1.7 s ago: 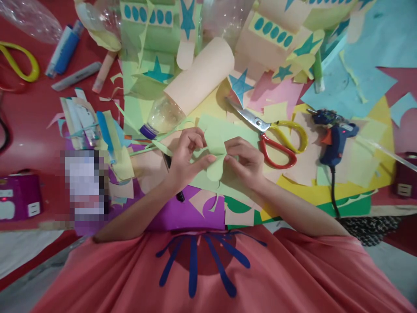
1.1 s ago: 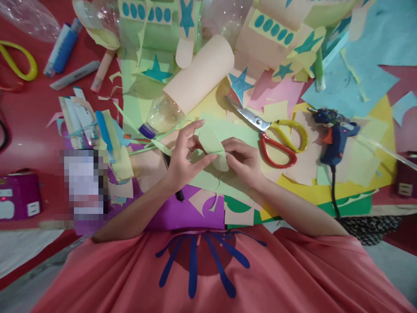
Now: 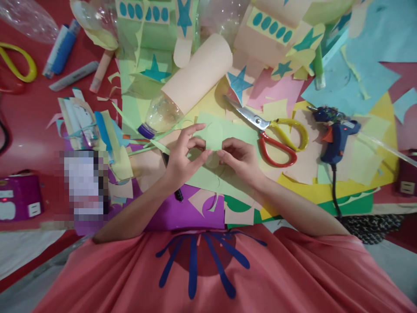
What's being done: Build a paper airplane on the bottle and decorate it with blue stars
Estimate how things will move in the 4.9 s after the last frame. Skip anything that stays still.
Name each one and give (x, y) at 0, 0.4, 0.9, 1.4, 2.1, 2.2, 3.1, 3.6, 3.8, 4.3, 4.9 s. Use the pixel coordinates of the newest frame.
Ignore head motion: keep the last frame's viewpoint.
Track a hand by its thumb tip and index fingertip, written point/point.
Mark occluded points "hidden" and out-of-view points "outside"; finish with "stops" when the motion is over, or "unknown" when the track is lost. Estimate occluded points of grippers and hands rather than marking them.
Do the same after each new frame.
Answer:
folded light green paper tail fin: (213, 143) (213, 146) (213, 146) (213, 146) (214, 145) (213, 147) (216, 146) (215, 152) (215, 155) (212, 158) (213, 150)
left hand: (214, 153)/(206, 127) (214, 150)/(204, 128) (213, 150)/(205, 129) (216, 154)/(207, 129) (212, 152)/(208, 129) (210, 150)/(206, 127) (212, 152)/(212, 154) (216, 152)/(217, 153) (214, 153)/(218, 152) (207, 152)/(223, 154) (216, 152)/(215, 147)
right hand: (213, 152)/(220, 155) (215, 149)/(222, 155) (214, 150)/(222, 155) (213, 152)/(222, 156) (213, 151)/(221, 157) (215, 148)/(221, 155) (213, 150)/(225, 147) (213, 151)/(219, 154) (215, 150)/(215, 152) (212, 156)/(217, 152) (216, 152)/(220, 145)

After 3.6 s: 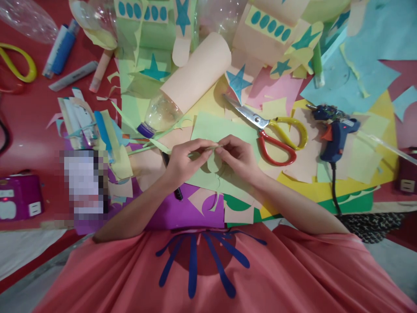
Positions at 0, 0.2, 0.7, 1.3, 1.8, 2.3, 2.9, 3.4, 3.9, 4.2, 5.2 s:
left hand: (215, 151)/(216, 152) (213, 151)/(217, 151) (206, 151)/(222, 153) (216, 150)/(215, 146) (214, 150)/(215, 148) (213, 150)/(215, 150) (213, 152)/(214, 151) (213, 152)/(214, 152) (213, 152)/(212, 153) (214, 154)/(214, 156) (211, 151)/(211, 152)
right hand: (212, 150)/(218, 153) (214, 149)/(214, 151) (211, 154)/(216, 151) (215, 151)/(219, 144) (216, 151)/(217, 149) (215, 151)/(218, 150) (216, 153)/(216, 155) (217, 153)/(217, 153) (217, 153)/(216, 154) stops

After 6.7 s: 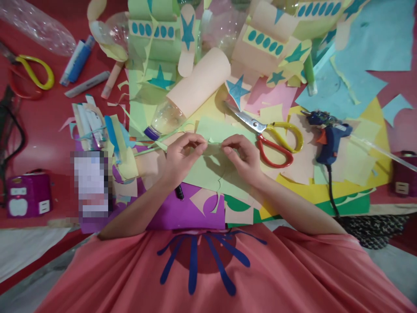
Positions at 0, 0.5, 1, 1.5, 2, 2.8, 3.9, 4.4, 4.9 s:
folded light green paper tail fin: (214, 144) (220, 139) (310, 144) (320, 170) (319, 168) hidden hidden hidden hidden
plastic bottle wrapped in peach paper: (192, 90) (192, 90) (192, 91) (201, 117) (203, 116) (206, 126) (209, 140) (208, 139) hidden
blue hot glue gun: (331, 137) (331, 137) (331, 137) (332, 136) (350, 145) (311, 139) (269, 92) (267, 93) (291, 91)
left hand: (205, 145)/(204, 147) (200, 140)/(197, 140) (163, 138)/(154, 107) (189, 172)/(191, 153) (202, 176)/(197, 148) (206, 167)/(201, 125) (214, 177)/(215, 145) (215, 179)/(214, 144) unknown
right hand: (223, 150)/(221, 150) (230, 141)/(225, 141) (312, 148)/(312, 144) (317, 151)/(323, 149) (338, 151)/(338, 160) (291, 157)/(288, 149) (251, 114)/(255, 120) (250, 116)/(255, 121) (270, 114)/(279, 119)

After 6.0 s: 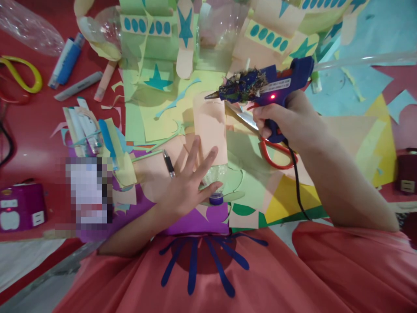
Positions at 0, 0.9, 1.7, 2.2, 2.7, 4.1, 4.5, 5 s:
folded light green paper tail fin: hidden hidden hidden hidden hidden (256, 134) (235, 106) (211, 100)
blue hot glue gun: (274, 90) (303, 94) (273, 91) (290, 100) hidden (336, 139) stops
right hand: (253, 115)/(260, 117) (277, 120)/(286, 121) (252, 117)/(262, 119) (270, 125)/(278, 123) unknown

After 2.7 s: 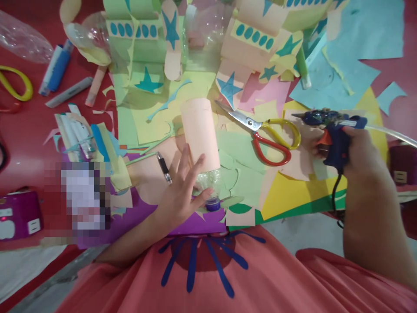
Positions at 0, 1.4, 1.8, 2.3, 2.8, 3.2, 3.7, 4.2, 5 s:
folded light green paper tail fin: hidden (246, 133) (224, 106) (199, 101) (199, 102) (196, 100) (195, 99) (196, 100) (203, 99)

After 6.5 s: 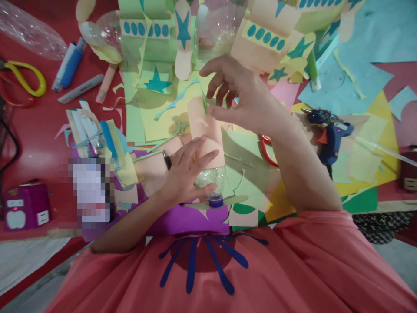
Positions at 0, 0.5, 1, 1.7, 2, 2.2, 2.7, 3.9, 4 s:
folded light green paper tail fin: (206, 103) (210, 95) (210, 104) (214, 99) (216, 97) (204, 105) (206, 102) stops
plastic bottle wrapped in peach paper: (207, 144) (207, 144) (207, 145) (210, 154) (209, 151) stops
left hand: (216, 187)/(219, 152) (217, 188)/(219, 152) (217, 188)/(219, 152) (215, 183)/(218, 148) (212, 144)/(210, 108) (207, 141)/(208, 108) (208, 147)/(205, 108) (209, 147)/(198, 104) (209, 148)/(199, 106)
right hand: (206, 110)/(200, 86) (212, 108)/(201, 80) (217, 102)/(210, 112) (229, 101)/(225, 73) (215, 127)/(209, 104) (210, 130)/(203, 105) (212, 132)/(205, 106) stops

